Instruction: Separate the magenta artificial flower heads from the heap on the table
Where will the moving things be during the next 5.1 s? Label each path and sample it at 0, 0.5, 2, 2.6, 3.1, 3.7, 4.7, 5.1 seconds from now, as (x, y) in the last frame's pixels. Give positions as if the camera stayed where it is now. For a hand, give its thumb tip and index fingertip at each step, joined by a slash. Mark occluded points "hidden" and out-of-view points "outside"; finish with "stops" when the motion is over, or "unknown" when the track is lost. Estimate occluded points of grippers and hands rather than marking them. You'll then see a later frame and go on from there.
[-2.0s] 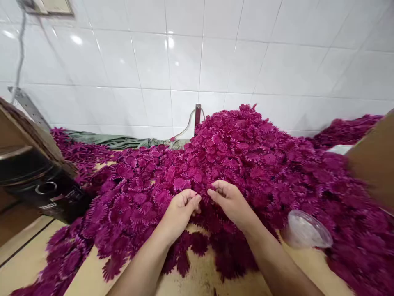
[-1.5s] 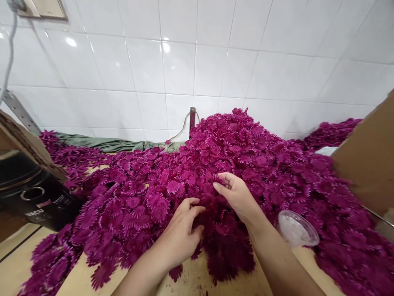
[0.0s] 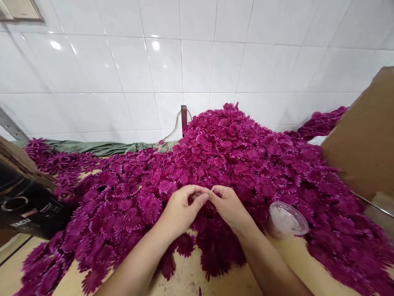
magenta artificial flower head: (201, 196) (204, 193) (194, 194) (189, 195) (195, 200) (187, 203) (182, 203) (186, 202)
left hand: (205, 194)/(207, 194) (206, 191)/(206, 188) (193, 184)/(195, 196) (197, 194)/(190, 204) (195, 193)/(187, 212) (196, 205)/(195, 208) (193, 202)/(191, 206) (188, 193)/(186, 215)
right hand: (201, 189)/(211, 201) (202, 193)/(204, 200) (203, 190)/(203, 183) (191, 195)/(193, 193) (192, 204)/(192, 207) (209, 180)/(206, 172) (209, 173)/(216, 160) (184, 206)/(188, 208)

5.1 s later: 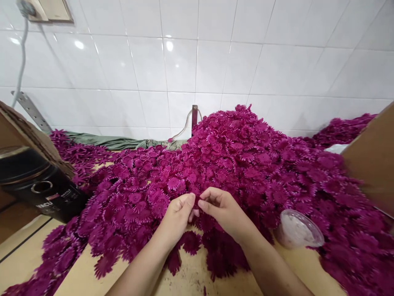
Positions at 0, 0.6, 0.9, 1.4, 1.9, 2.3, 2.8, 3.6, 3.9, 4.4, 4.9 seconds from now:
magenta artificial flower head: (197, 201) (199, 203) (196, 201) (197, 205) (190, 197) (198, 203) (202, 205) (190, 206) (187, 203) (213, 189) (201, 193)
left hand: (200, 191)/(196, 213) (206, 204)/(199, 216) (205, 196)/(194, 212) (201, 194)/(194, 217) (189, 195)/(189, 206) (198, 201)/(200, 210) (203, 209)/(204, 207) (191, 199)/(186, 213) (176, 180)/(173, 190) (196, 188)/(194, 190) (194, 194)/(194, 188)
right hand: (195, 204)/(198, 207) (216, 185)/(211, 182) (198, 203)/(198, 205) (194, 209)/(201, 216) (212, 187)/(212, 194) (198, 207)/(199, 204) (205, 211)/(203, 197) (190, 207)/(195, 209) (201, 213)/(200, 221) (219, 186)/(219, 177) (205, 193)/(202, 193)

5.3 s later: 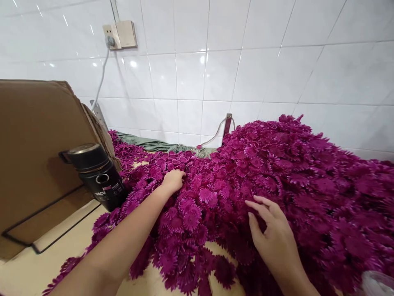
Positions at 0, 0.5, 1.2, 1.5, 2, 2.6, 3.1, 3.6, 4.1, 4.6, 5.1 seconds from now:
magenta artificial flower head: hidden (183, 168) (232, 211) (229, 217) outside outside (243, 222) (244, 219) (258, 220) (248, 221) (257, 219)
left hand: (187, 178)/(186, 175) (180, 162)/(180, 167) (224, 206)/(227, 195) (226, 210)/(228, 209) (237, 235)/(239, 232) (237, 240)/(239, 239) (256, 228)/(251, 213) (229, 210)/(237, 207) (226, 201)/(235, 199) (232, 203)/(237, 206) (248, 214)/(250, 207)
right hand: (254, 213)/(247, 202) (255, 214)/(251, 209) (232, 212)/(231, 220) (229, 220)/(235, 239) outside outside/(391, 267) (245, 207)/(254, 230) (240, 229)/(244, 239) (255, 217)/(250, 220) (243, 229)/(240, 228) (263, 215)/(265, 236)

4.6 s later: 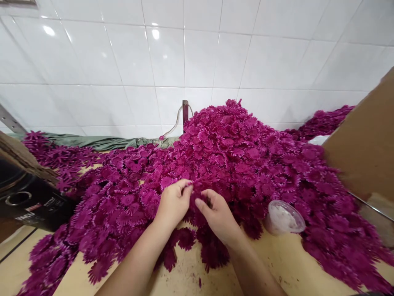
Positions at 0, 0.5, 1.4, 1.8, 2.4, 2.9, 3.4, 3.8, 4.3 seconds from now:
magenta artificial flower head: (198, 195) (205, 191) (202, 190) (200, 201) (203, 195) (201, 196) (200, 202) (205, 212) (194, 199)
magenta fabric petal layer: hidden hidden hidden hidden hidden hidden hidden (166, 181) (191, 199)
left hand: (187, 184)/(192, 185) (198, 189)/(201, 183) (197, 194)/(200, 185) (189, 182)/(188, 188) (198, 194)/(202, 188) (201, 198)/(205, 198) (208, 206)/(209, 208) (168, 180)/(166, 183) (194, 199)/(192, 202)
right hand: (194, 202)/(193, 202) (209, 186)/(212, 202) (202, 190)/(210, 207) (195, 208)/(199, 215) (204, 197)/(208, 205) (203, 200)/(204, 204) (203, 196)/(213, 211) (201, 208)/(207, 221) (189, 204)/(187, 201)

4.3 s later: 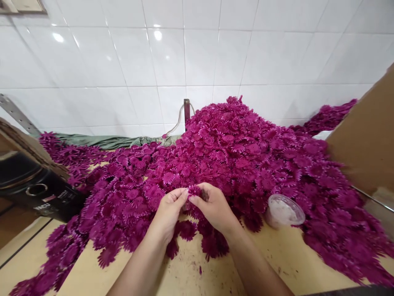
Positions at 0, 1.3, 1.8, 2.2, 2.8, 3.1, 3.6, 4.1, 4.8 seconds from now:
magenta artificial flower head: (194, 192) (189, 188) (192, 188) (202, 191) (201, 184) (195, 189) (205, 182) (205, 187) (204, 191)
magenta fabric petal layer: hidden hidden hidden (176, 188) (194, 190) (190, 184) hidden hidden hidden
left hand: (194, 191)/(192, 195) (189, 185)/(187, 186) (192, 187)/(178, 195) (180, 174)/(177, 188) (200, 189)/(202, 183) (191, 176)/(190, 176) (205, 188)/(206, 181) (192, 177)/(187, 166) (193, 182)/(186, 167)
right hand: (189, 197)/(187, 194) (195, 200)/(190, 184) (197, 193)/(193, 186) (199, 192)/(196, 187) (202, 179)/(205, 194) (194, 190)/(191, 188) (204, 179)/(204, 194) (204, 184)/(208, 197) (203, 187)/(209, 200)

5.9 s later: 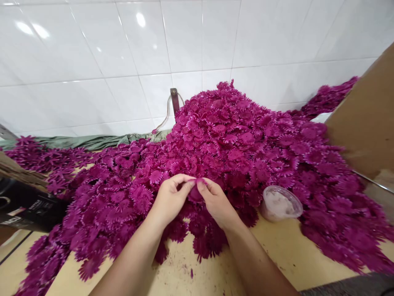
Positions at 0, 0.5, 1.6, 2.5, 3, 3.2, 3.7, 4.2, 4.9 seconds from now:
magenta artificial flower head: (199, 184) (196, 185) (190, 185) (200, 182) (194, 186) (195, 189) (201, 182) (199, 181) (196, 181)
left hand: (197, 182)/(197, 185) (183, 180)/(189, 173) (187, 179)/(182, 183) (183, 171)/(186, 170) (187, 175)/(183, 184) (179, 169)/(176, 181) (201, 185)/(199, 186) (195, 185)/(197, 177) (190, 174)/(190, 171)
right hand: (195, 182)/(194, 191) (195, 184)/(196, 192) (192, 185)/(190, 182) (194, 183)/(199, 192) (191, 186)/(192, 186) (191, 187)/(194, 188) (200, 176)/(196, 190) (197, 176)/(202, 192) (197, 181)/(196, 183)

